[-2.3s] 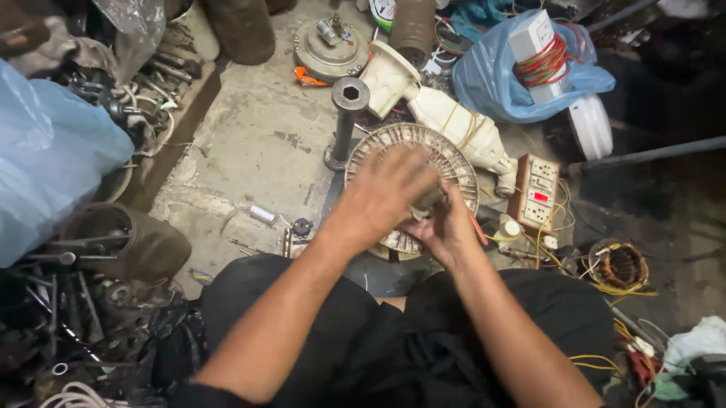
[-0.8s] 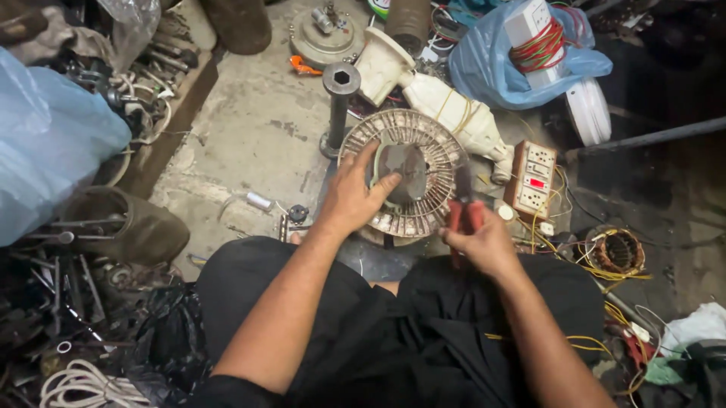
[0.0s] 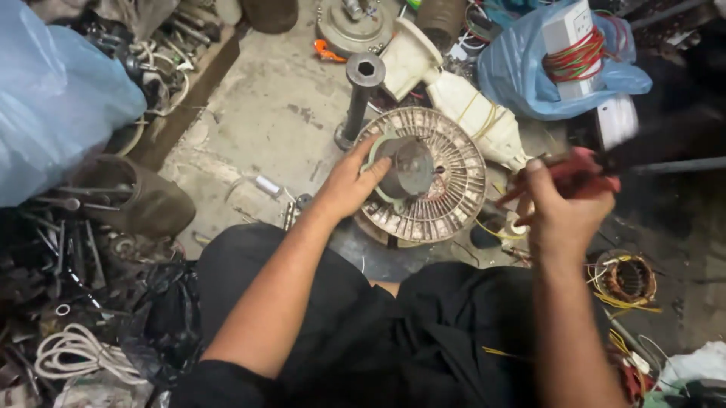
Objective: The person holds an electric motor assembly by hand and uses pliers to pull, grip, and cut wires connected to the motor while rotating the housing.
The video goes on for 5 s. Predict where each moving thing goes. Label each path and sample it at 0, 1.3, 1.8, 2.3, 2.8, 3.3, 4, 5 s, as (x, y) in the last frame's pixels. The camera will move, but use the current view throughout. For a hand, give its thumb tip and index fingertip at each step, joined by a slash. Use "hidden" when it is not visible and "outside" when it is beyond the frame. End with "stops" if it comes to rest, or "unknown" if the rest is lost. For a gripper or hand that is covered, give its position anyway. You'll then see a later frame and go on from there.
grey cylindrical electric motor: (403, 168) (422, 158) (421, 159) (414, 159) stops
red-handled pliers: (590, 168) (486, 170) (481, 167) (462, 172) (451, 183) hidden hidden hidden
left hand: (386, 162)/(377, 135) (368, 160)/(384, 149) (375, 158)/(381, 144) (367, 166)/(359, 139) (367, 158)/(372, 147) (368, 167)/(367, 155) (367, 165)/(369, 155) (372, 169)/(374, 146)
right hand: (535, 175)/(531, 182) (458, 163)/(461, 168) (457, 165)/(458, 174) (452, 197)/(475, 168) (465, 169)/(476, 150) (427, 182)/(443, 160) stops

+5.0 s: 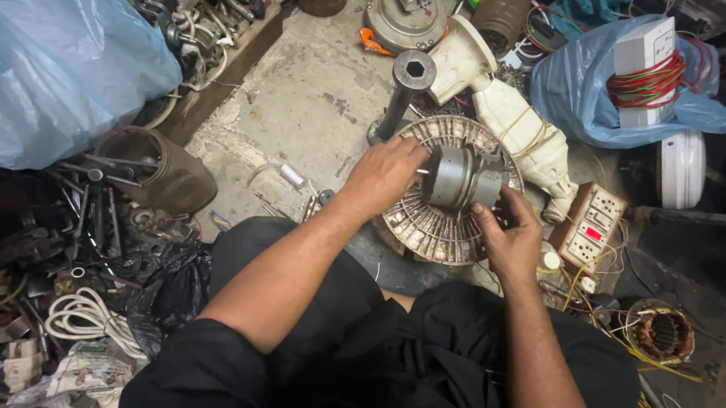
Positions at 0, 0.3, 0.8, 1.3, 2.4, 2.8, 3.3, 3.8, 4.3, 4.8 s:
red-handled pliers: hidden hidden (499, 199) hidden (500, 207) (512, 214) (538, 231) (561, 220) (557, 206) (555, 204)
left hand: (416, 181)/(422, 157) (412, 172)/(419, 166) (417, 174)/(425, 158) (415, 172)/(424, 163) (411, 163)/(422, 154) (419, 171)/(430, 165) (476, 207)/(437, 152) (454, 140)/(459, 123) stops
right hand: (475, 205)/(495, 185) (474, 206)/(496, 185) (475, 206)/(495, 184) (476, 206)/(496, 183) (483, 230)/(509, 210) (504, 234)/(519, 221) (507, 269)/(512, 257) (567, 266)/(570, 227) (568, 243)/(567, 213) (566, 232)/(577, 213)

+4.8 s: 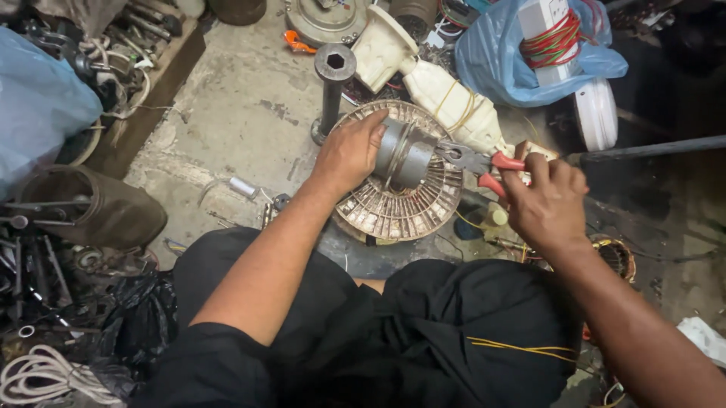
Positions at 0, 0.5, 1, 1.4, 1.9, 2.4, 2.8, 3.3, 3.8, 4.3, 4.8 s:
red-handled pliers: (485, 168) (502, 191) (508, 181) (504, 179) (499, 180) (494, 168) (481, 164) stops
left hand: (382, 126)/(383, 112) (355, 147)/(371, 131) (363, 138)/(378, 128) (363, 139)/(372, 136) (369, 134)/(379, 124) (367, 134)/(379, 125) (379, 123)/(380, 99) (407, 156)/(388, 106) (383, 145)/(384, 110) (368, 133)/(378, 129) (371, 141)/(383, 128)
right hand: (500, 191)/(506, 171) (507, 225)/(506, 195) (511, 223)/(515, 188) (510, 222)/(512, 189) (509, 222)/(506, 187) (509, 202)/(506, 169) (503, 191)/(490, 164) (500, 197)/(491, 172) (504, 202)/(489, 173) (508, 195)/(500, 172) (504, 200)/(497, 169)

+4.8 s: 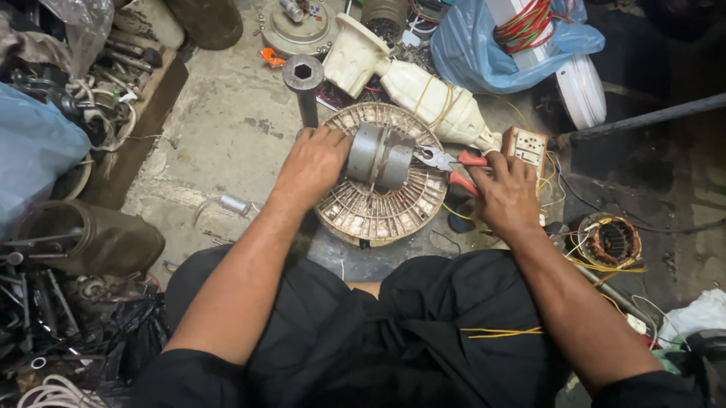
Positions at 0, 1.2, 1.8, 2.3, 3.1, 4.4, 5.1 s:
red-handled pliers: (456, 167) (454, 167) (457, 167) (471, 172) (459, 199) (453, 205) (466, 201)
left hand: (338, 154)/(349, 140) (337, 150)/(350, 132) (385, 171)/(352, 119) (345, 153)/(345, 124) (338, 156)/(352, 142) (344, 151)/(350, 145) (345, 145)/(348, 132)
right hand: (481, 196)/(469, 166) (479, 197)/(469, 167) (472, 209)/(472, 185) (485, 210)/(483, 175) (479, 224)/(471, 199) (476, 235)/(466, 211) (481, 222)/(475, 199)

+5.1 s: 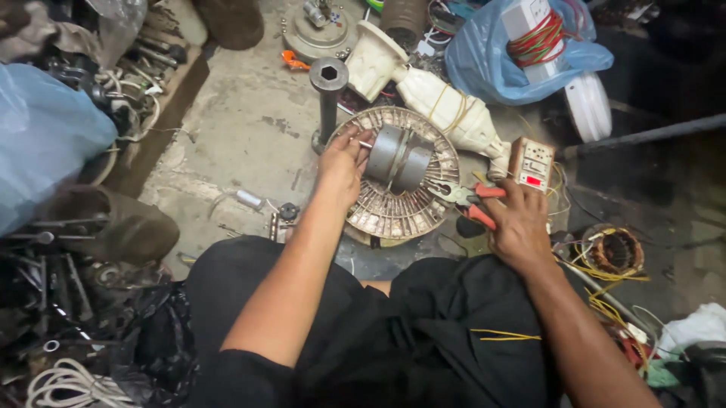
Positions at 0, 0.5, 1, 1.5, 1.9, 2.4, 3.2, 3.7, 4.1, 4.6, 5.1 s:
grey cylindrical electric motor: (398, 159) (395, 160) (398, 161) (394, 154) (394, 146) stops
red-handled pliers: (472, 198) (463, 201) (462, 200) (470, 192) (460, 193) (455, 193) (453, 199) stops
left hand: (356, 141)/(358, 128) (347, 129)/(346, 140) (358, 138)/(355, 140) (407, 160)/(368, 121) (401, 141)/(367, 110) (401, 136)/(367, 106) (400, 135)/(366, 106) (360, 123)/(362, 116) (350, 110)/(357, 120) (358, 118)/(361, 124) (355, 121)/(362, 129)
right hand: (485, 219)/(481, 196) (476, 222)/(473, 197) (482, 221)/(473, 196) (493, 216)/(485, 192) (487, 210)/(474, 188) (480, 214)/(476, 195) (481, 222)/(475, 210) (479, 228)/(474, 213) stops

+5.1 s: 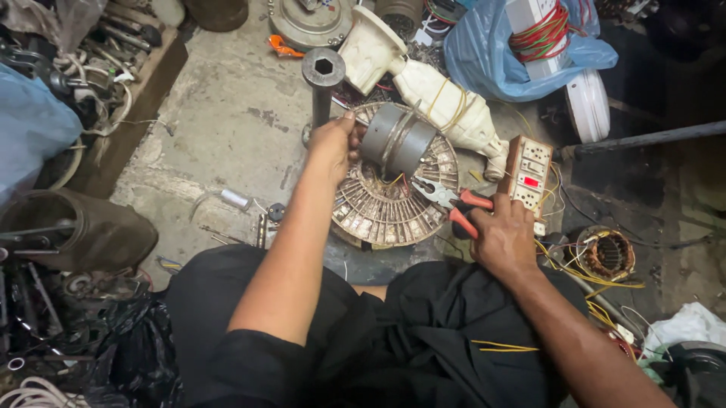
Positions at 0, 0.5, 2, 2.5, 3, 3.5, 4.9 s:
right hand: (478, 237)/(474, 221) (477, 233)/(472, 218) (475, 252)/(460, 227) (478, 239)/(472, 209) (476, 238)/(472, 209) (475, 240)/(470, 208) (470, 252)/(457, 220)

